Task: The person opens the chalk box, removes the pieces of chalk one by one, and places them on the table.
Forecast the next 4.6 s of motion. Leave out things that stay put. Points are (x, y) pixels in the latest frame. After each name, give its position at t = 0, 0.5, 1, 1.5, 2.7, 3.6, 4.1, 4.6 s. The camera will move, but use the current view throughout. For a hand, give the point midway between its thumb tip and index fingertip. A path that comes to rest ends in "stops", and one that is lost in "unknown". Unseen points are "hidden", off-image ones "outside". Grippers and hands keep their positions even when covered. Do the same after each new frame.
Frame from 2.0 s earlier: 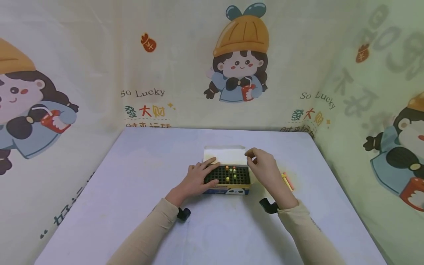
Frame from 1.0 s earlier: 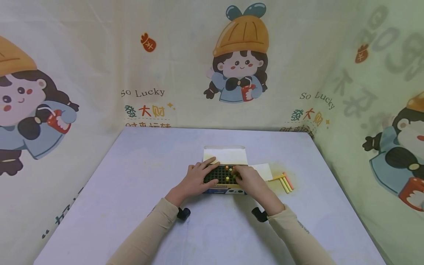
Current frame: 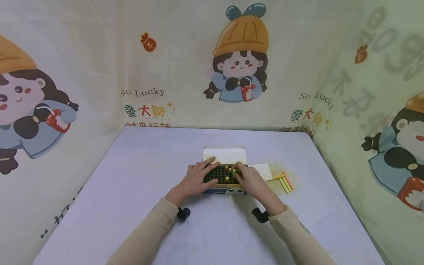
bright green chalk stick: (234, 173) (239, 165) (260, 159) (287, 158) (293, 168) (293, 178) stops
right hand: (233, 174) (237, 161) (259, 153) (287, 156) (287, 164) (228, 179) stops

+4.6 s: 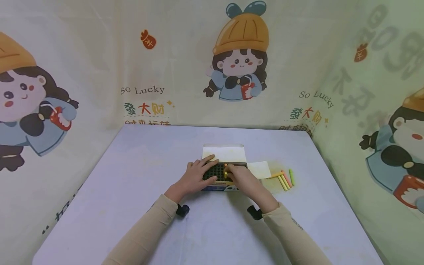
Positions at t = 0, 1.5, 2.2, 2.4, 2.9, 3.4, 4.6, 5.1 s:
yellow chalk stick: (226, 174) (278, 188) stops
cream white chalk stick: (233, 169) (233, 169) (233, 169) (233, 169) (233, 169) (232, 168) (234, 163) (254, 160)
right hand: (225, 176) (277, 181) (272, 158) (255, 158) (231, 170) (231, 169) (237, 156) (254, 148)

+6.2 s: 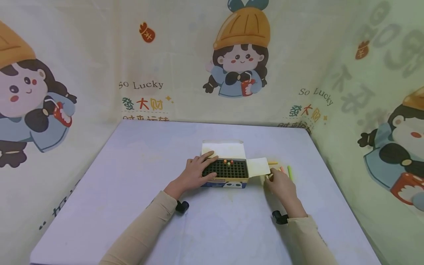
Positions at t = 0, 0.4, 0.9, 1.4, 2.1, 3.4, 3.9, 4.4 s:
cream white chalk stick: (272, 176) (274, 178) (277, 180) (280, 183) stops
right hand: (269, 180) (275, 172) (264, 153) (233, 165) (231, 163) (231, 160) (231, 161) (232, 157)

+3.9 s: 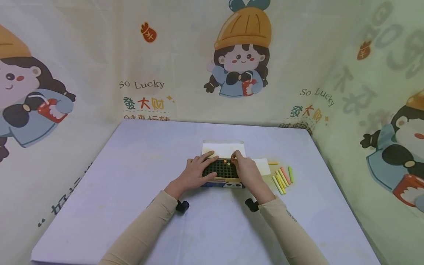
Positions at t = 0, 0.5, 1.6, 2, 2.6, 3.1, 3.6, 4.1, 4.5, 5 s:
coral red chalk stick: (233, 158) (233, 157) (278, 150) (273, 168) (273, 175) (273, 180) stops
right hand: (231, 161) (232, 157) (279, 148) (270, 166) (272, 168) (267, 154) (232, 163) (228, 166) (228, 165) (229, 161)

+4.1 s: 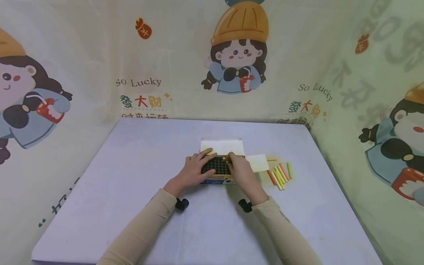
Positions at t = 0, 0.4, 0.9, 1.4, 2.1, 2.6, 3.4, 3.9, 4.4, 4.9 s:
pale green chalk stick: (227, 161) (227, 160) (228, 159) (229, 156) (251, 144) (264, 151) (267, 167) (259, 177) stops
right hand: (226, 164) (226, 162) (227, 158) (231, 152) (252, 136) (264, 144) (271, 158) (272, 159) (264, 143) (229, 155)

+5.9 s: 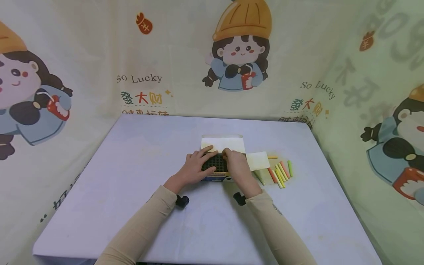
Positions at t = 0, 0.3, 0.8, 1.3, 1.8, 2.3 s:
orange chalk stick: (224, 155) (224, 155) (225, 155) (226, 153) (235, 149) (268, 136)
right hand: (223, 157) (223, 156) (223, 155) (225, 150) (238, 138) (264, 135)

